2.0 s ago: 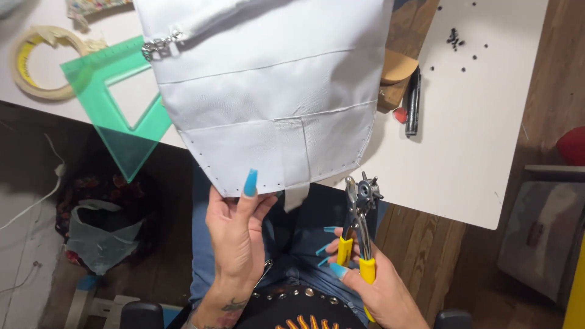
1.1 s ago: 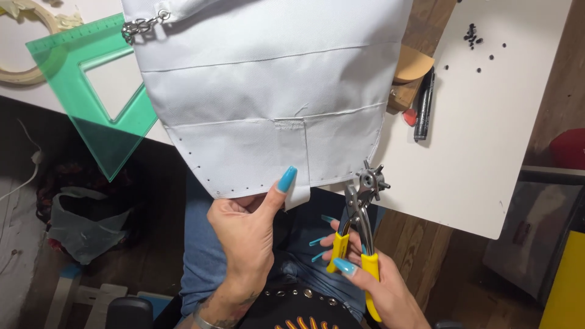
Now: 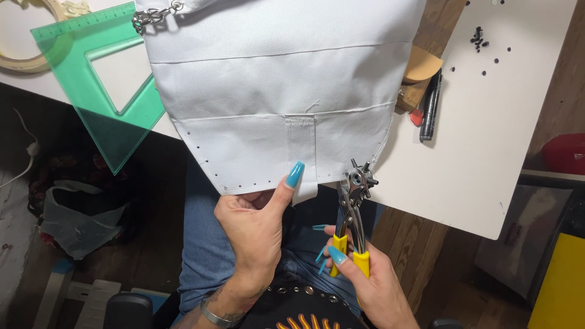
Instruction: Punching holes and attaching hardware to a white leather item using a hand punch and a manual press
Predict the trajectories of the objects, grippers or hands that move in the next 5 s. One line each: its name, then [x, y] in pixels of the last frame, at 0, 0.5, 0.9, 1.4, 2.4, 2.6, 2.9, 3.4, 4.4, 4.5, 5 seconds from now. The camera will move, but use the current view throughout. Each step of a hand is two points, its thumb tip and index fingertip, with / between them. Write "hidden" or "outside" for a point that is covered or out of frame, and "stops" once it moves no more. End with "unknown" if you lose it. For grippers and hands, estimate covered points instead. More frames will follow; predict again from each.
yellow-handled hole punch pliers: [352, 224] [352, 223] [351, 225] [351, 224] [351, 223] [351, 222] [350, 222] [351, 228] [339, 225] stops
left hand: [298, 174]/[289, 176] [299, 174]/[287, 170] [298, 173]/[289, 175] [298, 174]/[289, 175] [297, 174]/[287, 172] [297, 174]/[284, 167] [298, 174]/[284, 189] [295, 174]/[286, 169] [296, 175]/[289, 182] [296, 175]/[288, 179] [295, 176]/[286, 170]
right hand: [336, 253]/[326, 230] [337, 252]/[325, 232] [336, 252]/[324, 231] [336, 251]/[326, 233] [334, 251]/[323, 239] [330, 246]/[332, 255] [329, 239]/[336, 269] [328, 249]/[315, 245] [317, 240]/[310, 260] [316, 240]/[311, 263] [320, 243]/[311, 257]

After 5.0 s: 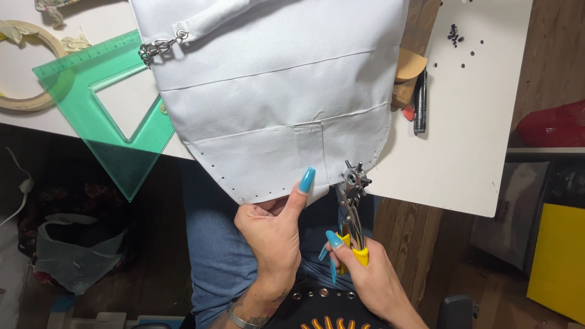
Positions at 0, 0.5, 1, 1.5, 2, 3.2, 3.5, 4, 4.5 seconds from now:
yellow-handled hole punch pliers: [352, 221] [351, 219] [343, 226] [346, 225] [343, 227] [342, 226] [342, 225] [343, 224] [374, 249]
left hand: [310, 181]/[299, 176] [307, 179]/[296, 178] [303, 181]/[293, 176] [298, 180]/[298, 198] [297, 182]/[298, 196] [249, 187]/[288, 197] [251, 187]/[287, 192] [250, 188]/[291, 195] [252, 190]/[288, 188]
right hand: [335, 241]/[328, 257] [331, 241]/[328, 252] [328, 251]/[317, 241] [332, 248]/[320, 242] [329, 248]/[317, 248] [328, 249]/[317, 251] [327, 247]/[317, 254] [325, 243]/[341, 261] [368, 276]/[344, 256]

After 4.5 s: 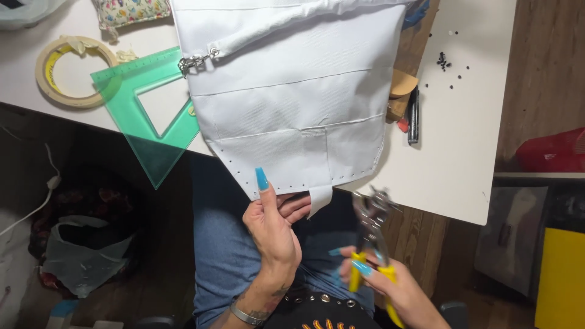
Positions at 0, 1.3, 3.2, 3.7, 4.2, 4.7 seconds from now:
white leather bag: [288, 96] [303, 60] hidden hidden outside [318, 231]
yellow-handled hole punch pliers: [371, 245] [533, 57] [500, 40] stops
left hand: [263, 182]/[295, 184] [176, 216]/[140, 225] unknown
right hand: [365, 269]/[344, 254] [521, 78]/[574, 51] outside outside outside [425, 218]/[428, 206]

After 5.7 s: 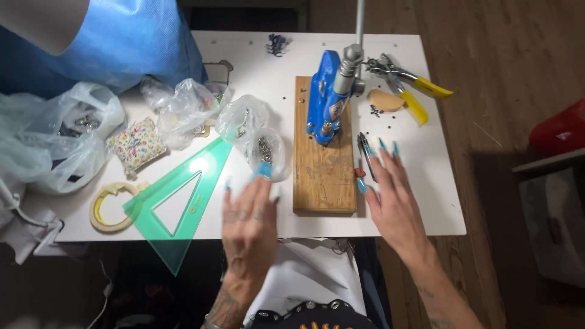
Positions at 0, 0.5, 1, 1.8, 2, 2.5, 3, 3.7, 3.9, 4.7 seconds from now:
black marker: [367, 155] [373, 137] [367, 94] [366, 102] stops
small clear bag of rivets: [266, 152] [279, 126] [276, 59] [271, 65] stops
small clear bag of rivets: [242, 120] [242, 120] [239, 117] [234, 113] [250, 134] [370, 176] [408, 157] [384, 139] [383, 130] [386, 128]
blue hand press on wooden base: [324, 133] [324, 133] [324, 133] [324, 133] [324, 133] [324, 133] [324, 133] [324, 133] [324, 133] [336, 129]
left hand: [288, 199]/[280, 175] [296, 158]/[295, 148] [274, 73]/[280, 72] [239, 130]/[227, 112] [189, 168]/[173, 146] [329, 159]/[342, 149] [380, 140]/[389, 119] [363, 144]/[369, 139] [362, 128]/[365, 126] [347, 125]/[324, 88]
right hand: [366, 188]/[369, 157] [372, 170]/[367, 159] [372, 120]/[369, 114] [252, 138]/[247, 127] [253, 159]/[247, 117] [370, 197]/[367, 188] [409, 169]/[405, 154] [400, 151]/[400, 141] [412, 153]/[413, 142] [412, 162]/[413, 151]

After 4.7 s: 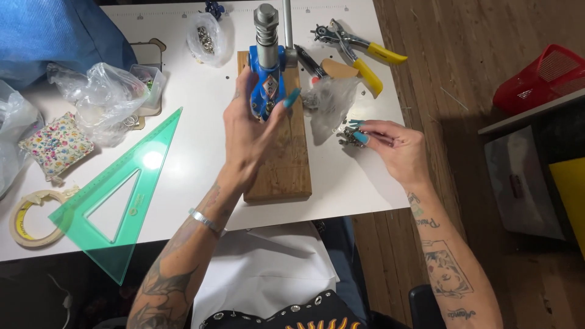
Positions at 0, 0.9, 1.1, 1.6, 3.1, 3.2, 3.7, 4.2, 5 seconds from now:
white leather bag: [270, 271] [270, 271] [270, 271] [270, 271] outside outside outside [288, 279] [277, 235]
black marker: [309, 62] [301, 37] stops
small clear bag of rivets: [331, 104] [309, 68] [304, 74] [314, 75] stops
blue hand press on wooden base: [271, 110] [266, 114] [258, 130] [250, 149] stops
left hand: [285, 104]/[251, 63] [263, 99]/[250, 113] [253, 118]/[242, 131] [239, 154]/[217, 147] outside outside outside [215, 269]/[214, 270] [215, 194]/[207, 198]
right hand: [360, 139]/[361, 127] [305, 83]/[302, 77] [305, 86]/[297, 59] [360, 148]/[359, 143] outside outside outside [268, 250]/[267, 223] [270, 179]/[270, 193]

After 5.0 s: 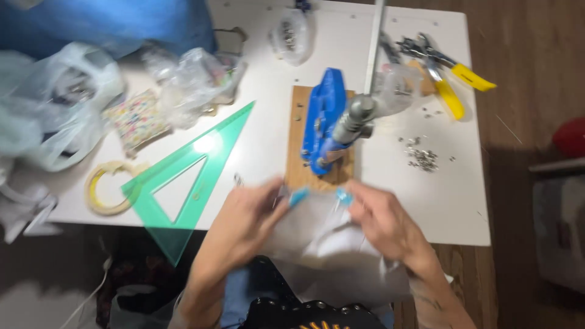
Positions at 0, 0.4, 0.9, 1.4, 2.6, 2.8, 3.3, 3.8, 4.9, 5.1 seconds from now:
white leather bag: [329, 247] [352, 270] [339, 280] [337, 279] [332, 258] [330, 245] [322, 240] [320, 239] [326, 254] [326, 248]
left hand: [294, 201]/[284, 202] [303, 272]/[296, 274] [291, 284]/[290, 289] [290, 275]/[288, 281] [285, 173]/[290, 191] [284, 156]/[287, 174] [283, 149]/[287, 165] [284, 150]/[288, 166] [310, 184]/[322, 157] [319, 177]/[332, 154]
right hand: [354, 197]/[344, 209] [428, 151]/[441, 150] [385, 148]/[394, 149] [336, 163]/[330, 154] [351, 167]/[355, 197] [352, 154]/[351, 182] [336, 151]/[348, 181] [337, 150]/[348, 179] [333, 153]/[343, 182] [338, 148]/[345, 174]

